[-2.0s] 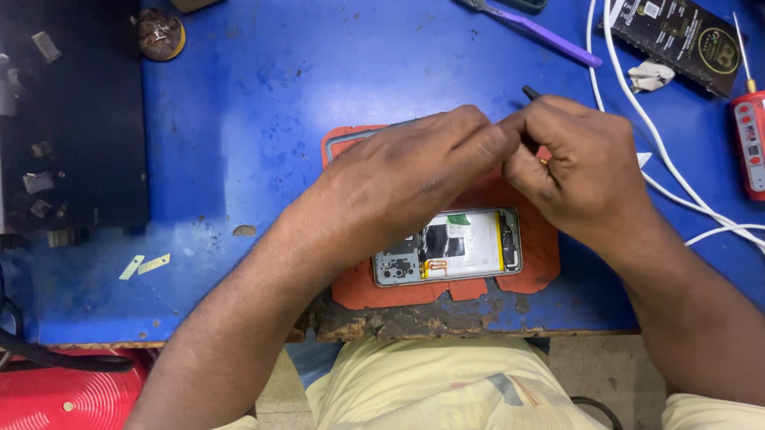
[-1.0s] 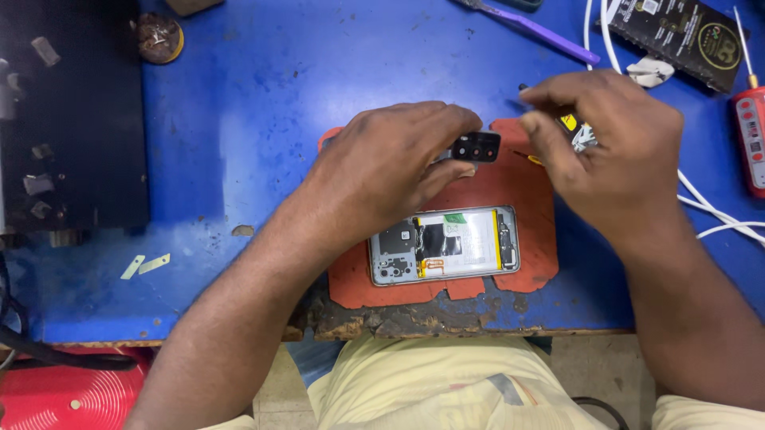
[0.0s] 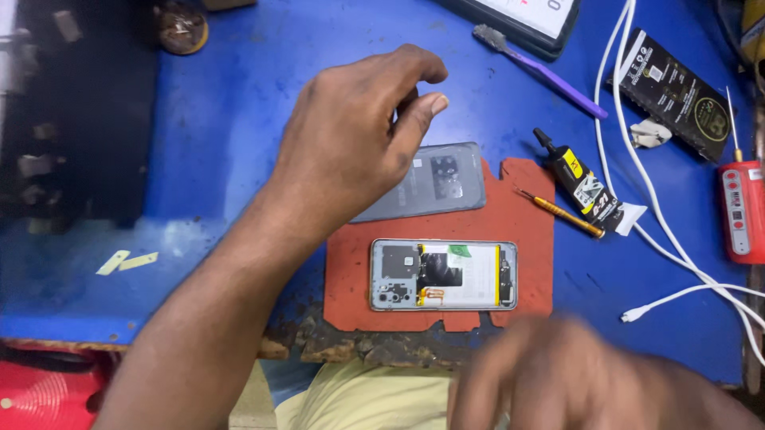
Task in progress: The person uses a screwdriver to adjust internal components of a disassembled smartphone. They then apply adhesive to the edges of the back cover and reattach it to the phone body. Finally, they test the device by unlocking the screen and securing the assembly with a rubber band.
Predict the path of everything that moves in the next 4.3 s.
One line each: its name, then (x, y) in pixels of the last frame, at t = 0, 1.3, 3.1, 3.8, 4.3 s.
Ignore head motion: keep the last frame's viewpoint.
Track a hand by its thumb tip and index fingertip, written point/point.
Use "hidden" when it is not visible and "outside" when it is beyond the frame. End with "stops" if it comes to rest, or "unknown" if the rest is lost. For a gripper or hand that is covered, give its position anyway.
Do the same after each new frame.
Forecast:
black camera lens cover: hidden (384, 287) (399, 286) (411, 289) (411, 289)
black and yellow glue tube: (583, 189) (583, 189) (583, 189) (612, 156) (541, 168)
left hand: (443, 97)/(437, 70) (443, 102)/(427, 77) (423, 74)/(419, 56) (447, 84)/(450, 65) (494, 149)/(475, 125)
right hand: (575, 424)/outside (402, 316)/(387, 289) (434, 322)/(420, 300) (579, 169)/(606, 129) (572, 208)/(563, 115)

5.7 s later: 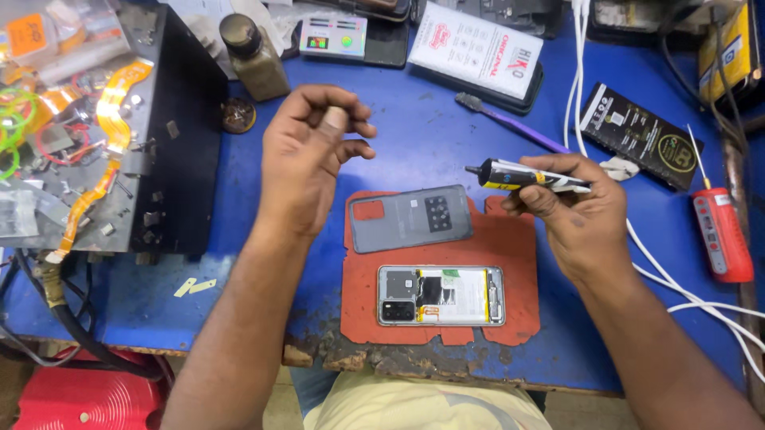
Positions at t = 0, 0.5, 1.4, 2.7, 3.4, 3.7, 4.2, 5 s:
black and yellow glue tube: (530, 179) (520, 188) (536, 186) (515, 230) (524, 224) (544, 212) (550, 206) (563, 198)
phone back cover: (409, 219) (409, 219) (436, 181) (481, 216) (484, 215) (488, 216) stops
left hand: (338, 110)/(345, 106) (369, 264)/(361, 181) (419, 172)/(391, 64) (445, 212)/(458, 127) stops
right hand: (527, 189)/(526, 166) (519, 199)/(517, 176) (545, 198)/(539, 172) (507, 237)/(524, 215) (529, 227)/(533, 205) (529, 216)/(551, 200) (538, 211)/(558, 196) (548, 200)/(571, 187)

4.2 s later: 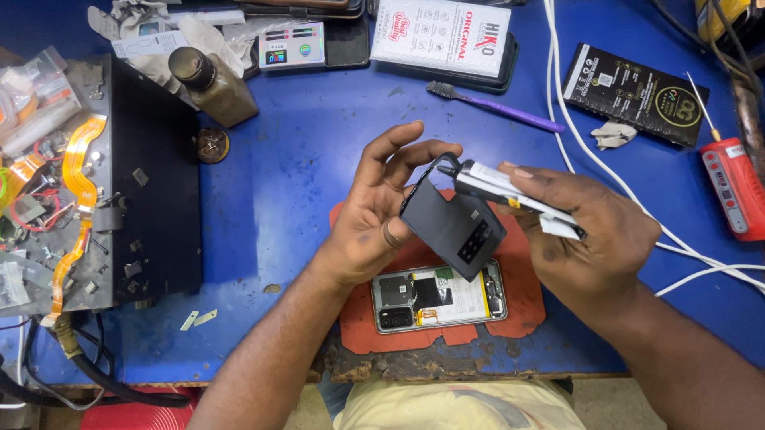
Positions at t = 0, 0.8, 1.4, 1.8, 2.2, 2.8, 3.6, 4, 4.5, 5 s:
phone back cover: (452, 217) (452, 217) (450, 212) (444, 203) (439, 198) (428, 189) (403, 175) (386, 168) (370, 161) (366, 159)
left hand: (404, 228)/(414, 124) (401, 228)/(409, 122) (396, 224)/(399, 113) (387, 218)/(387, 107) (376, 212)/(373, 99) (354, 208)/(350, 87) (327, 199)/(308, 83) (308, 196)/(283, 77) (292, 192)/(258, 71) (291, 192)/(252, 72)
right hand: (511, 196)/(525, 179) (519, 183)/(537, 167) (521, 183)/(538, 168) (522, 184)/(536, 172) (533, 186)/(534, 174) (539, 181)/(532, 168) (545, 185)/(532, 174) (539, 183)/(531, 173) (541, 182)/(530, 172) (541, 195)/(524, 177)

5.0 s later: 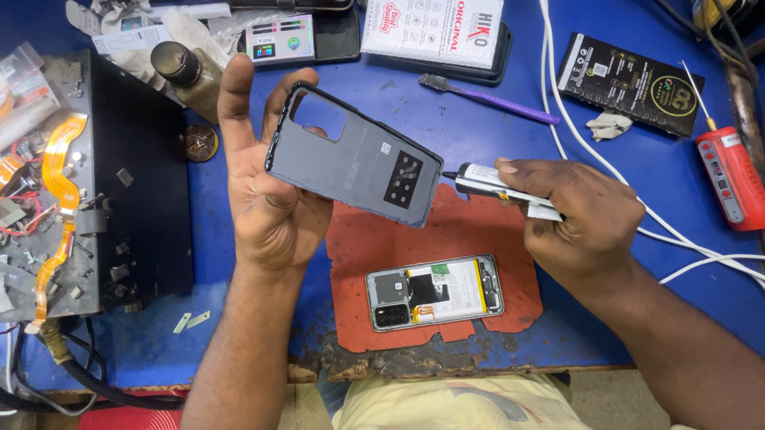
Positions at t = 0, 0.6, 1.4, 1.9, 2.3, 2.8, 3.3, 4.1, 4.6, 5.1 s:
black and yellow glue tube: (504, 191) (494, 204) (482, 223) (479, 228) (476, 230) (474, 232) (473, 236) (476, 242) stops
phone back cover: (354, 155) (350, 151) (350, 148) (364, 155) (377, 161) (395, 172) (412, 185) (428, 210) (439, 222) (438, 224)
left hand: (278, 190)/(240, 70) (274, 188)/(234, 69) (277, 184)/(232, 69) (290, 192)/(256, 74) (304, 197)/(277, 78) (327, 201)/(309, 88) (351, 211)/(341, 100) (376, 225)/(381, 114) (386, 235)/(401, 129) (381, 235)/(402, 129)
right hand: (533, 190)/(515, 172) (525, 211)/(499, 188) (491, 221)/(483, 208) (492, 225)/(482, 216) (484, 230)/(477, 216) (474, 234)/(477, 220) (472, 236)/(476, 221) (483, 244)/(475, 224) stops

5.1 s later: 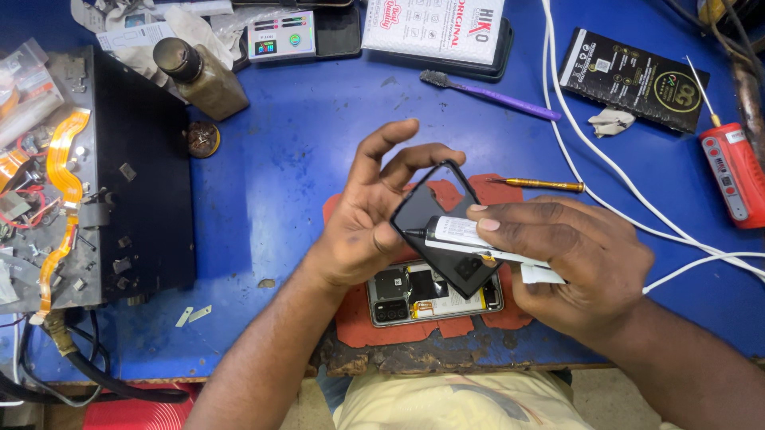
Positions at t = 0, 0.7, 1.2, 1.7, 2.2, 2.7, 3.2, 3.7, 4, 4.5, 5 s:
black and yellow glue tube: (489, 242) (484, 250) (481, 248) (481, 246) (490, 230) (511, 200) (510, 201) (550, 142) (509, 150) (480, 184) (473, 182)
phone back cover: (447, 222) (407, 189) (365, 167) (343, 159) (341, 157) (344, 157) (344, 157) (334, 151) (311, 149) (356, 184) (416, 222)
left hand: (388, 234)/(410, 121) (323, 209)/(329, 86) (265, 195)/(261, 71) (248, 187)/(232, 63) (246, 191)/(228, 59) (250, 191)/(230, 61) (253, 188)/(228, 60) (231, 186)/(205, 53) (196, 181)/(171, 43) (247, 205)/(253, 62) (294, 229)/(335, 90)
right hand: (500, 242)/(488, 221) (497, 249)/(483, 228) (495, 248)/(476, 230) (493, 242)/(476, 229) (502, 223)/(490, 214) (528, 193)/(517, 184) (509, 188)/(511, 185) (549, 142)/(560, 125) (507, 152)/(513, 134) (471, 176)/(480, 165) (506, 209)/(414, 204)

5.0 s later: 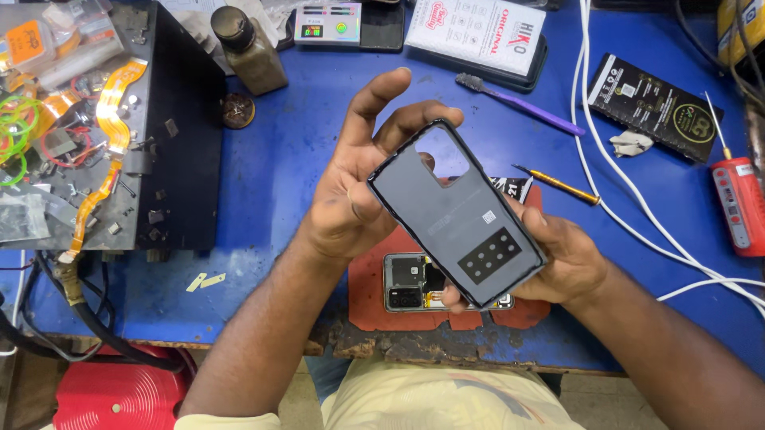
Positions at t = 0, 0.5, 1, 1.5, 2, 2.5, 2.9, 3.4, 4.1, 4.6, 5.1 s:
phone back cover: (457, 213) (450, 270) (444, 273) (444, 273) (462, 244) (460, 244) (458, 244) (457, 246) (449, 278) stops
left hand: (357, 198)/(397, 77) (296, 124)/(310, 132) (330, 121)/(338, 144) (352, 126)/(364, 137) (384, 244)/(383, 221) (393, 260)/(393, 241) (406, 270)/(403, 254) (340, 275)/(332, 276) (327, 271)/(327, 255) (388, 310)/(386, 280) (399, 309)/(393, 271)
right hand: (540, 211)/(445, 199) (492, 314)/(462, 267) (473, 312)/(448, 279) (475, 312)/(450, 276) (490, 289)/(474, 246) (481, 291)/(470, 249) (482, 295)/(470, 249) (483, 294)/(470, 250) (474, 316)/(447, 284) stops

